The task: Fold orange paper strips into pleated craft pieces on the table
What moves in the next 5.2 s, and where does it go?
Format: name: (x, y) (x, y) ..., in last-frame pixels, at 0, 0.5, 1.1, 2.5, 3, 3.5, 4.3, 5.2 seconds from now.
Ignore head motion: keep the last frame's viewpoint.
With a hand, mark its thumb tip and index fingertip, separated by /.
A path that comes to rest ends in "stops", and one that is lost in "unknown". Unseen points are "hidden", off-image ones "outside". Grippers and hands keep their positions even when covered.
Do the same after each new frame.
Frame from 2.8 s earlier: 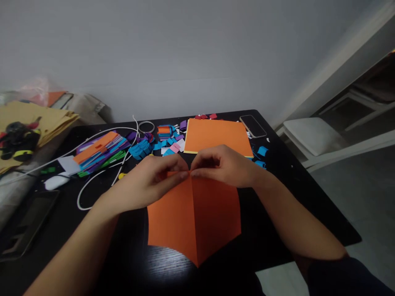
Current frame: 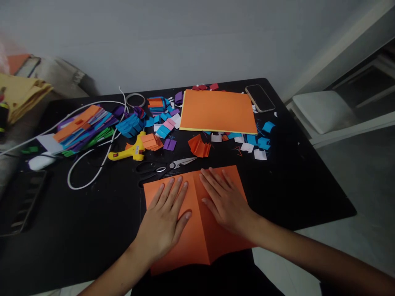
orange paper sheet: (185, 225) (185, 224) (175, 223) (172, 213) (169, 212) (167, 214) (163, 207) (159, 165)
orange paper half sheet: hidden hidden (223, 212) hidden (225, 195) (228, 192) (233, 195) (233, 195)
left hand: (188, 211)/(188, 184) (187, 211)/(187, 184) (187, 211)/(186, 186) (189, 219)/(183, 191) (188, 220)/(181, 192) (184, 221)/(178, 195) (158, 208)/(155, 187) (187, 160)/(191, 113)

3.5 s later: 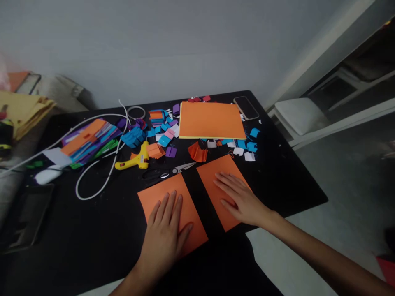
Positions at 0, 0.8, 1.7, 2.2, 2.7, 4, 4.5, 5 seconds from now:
orange paper sheet: (173, 215) (172, 207) (177, 171) (162, 154) (162, 158) (158, 162) (159, 167) (157, 170)
left hand: (188, 221)/(181, 197) (168, 208)/(163, 190) (197, 166)/(194, 128) (183, 130)/(180, 130) (177, 128)/(177, 128) (175, 134)/(171, 135) (180, 140)/(172, 143) (181, 145)/(174, 147)
right hand: (221, 199)/(212, 181) (196, 165)/(188, 163) (194, 123)/(179, 118) (185, 129)/(188, 111) (184, 130)/(185, 121) (181, 136)/(179, 125) (180, 143)/(176, 130) (180, 150)/(177, 137)

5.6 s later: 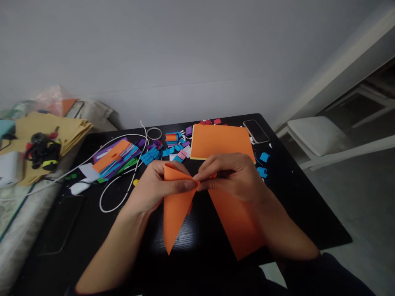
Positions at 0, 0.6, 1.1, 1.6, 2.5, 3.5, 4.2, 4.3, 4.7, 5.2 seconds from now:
orange paper sheet: (177, 204) (176, 206) (177, 206) (178, 205) (176, 196) (180, 200) (184, 199) stops
left hand: (197, 184)/(191, 183) (197, 187)/(191, 187) (197, 186)/(192, 186) (197, 185)/(192, 184) (194, 175)/(188, 175) (177, 157)/(175, 160) (171, 153)/(174, 159) stops
right hand: (197, 191)/(196, 178) (198, 195)/(196, 183) (199, 195)/(196, 182) (199, 193)/(197, 182) (194, 177)/(195, 177) (200, 166)/(202, 168) (201, 161)/(203, 168) (202, 160)/(203, 166) (204, 163)/(202, 166) (197, 167)/(198, 170)

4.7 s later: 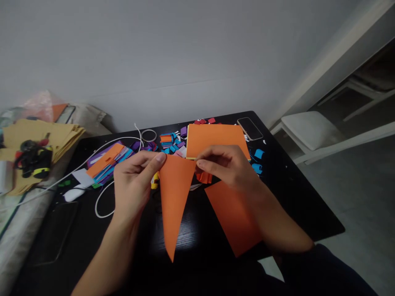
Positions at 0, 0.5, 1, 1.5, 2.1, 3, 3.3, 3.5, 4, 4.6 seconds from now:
orange paper sheet: (175, 199) (176, 199) (176, 197) (179, 202) (180, 176) (196, 195) (199, 195) (202, 196) stops
left hand: (164, 155)/(165, 157) (167, 155)/(166, 159) (167, 155)/(167, 157) (186, 170)/(185, 174) (162, 159)/(159, 161) (182, 174)/(182, 159) (183, 180)/(183, 163) (183, 181)/(182, 164) (182, 181)/(181, 164) (182, 181)/(181, 169)
right hand: (196, 163)/(195, 166) (189, 168)/(191, 170) (192, 163)/(193, 166) (194, 154)/(196, 158) (194, 176)/(192, 156) (187, 165)/(188, 157) (187, 172)/(190, 160) (187, 174)/(190, 160) stops

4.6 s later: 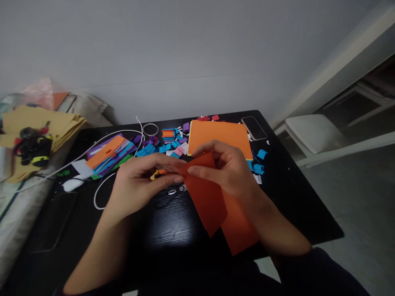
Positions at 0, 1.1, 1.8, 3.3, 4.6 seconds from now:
orange paper sheet: (206, 192) (199, 181) (200, 187) (189, 223) (189, 221)
left hand: (184, 177)/(184, 165) (177, 163)/(178, 167) (177, 166)/(176, 165) (164, 215)/(164, 214) (180, 233)/(190, 215)
right hand: (188, 172)/(192, 157) (197, 153)/(198, 152) (189, 161)/(192, 165) (211, 208)/(206, 208) (212, 225)/(203, 216)

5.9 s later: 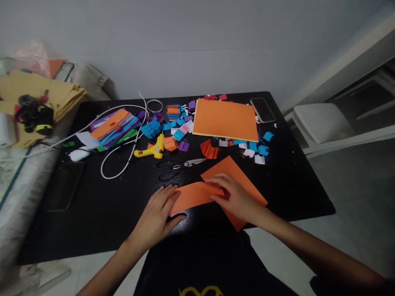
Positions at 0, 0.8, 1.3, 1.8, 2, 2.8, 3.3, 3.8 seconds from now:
orange paper sheet: (194, 195) (187, 193) (186, 188) stops
orange paper half sheet: (235, 190) (240, 185) (243, 184) stops
left hand: (183, 214)/(181, 192) (177, 193)/(179, 187) (184, 200)/(189, 192) (168, 216)/(175, 204) (156, 219)/(163, 209) (177, 197)/(179, 196) stops
right hand: (214, 193)/(205, 182) (226, 178)/(221, 171) (200, 196)/(190, 190) (200, 197)/(190, 191) (200, 196)/(190, 192) (184, 199)/(185, 202) (201, 197)/(202, 202) (223, 193)/(224, 198)

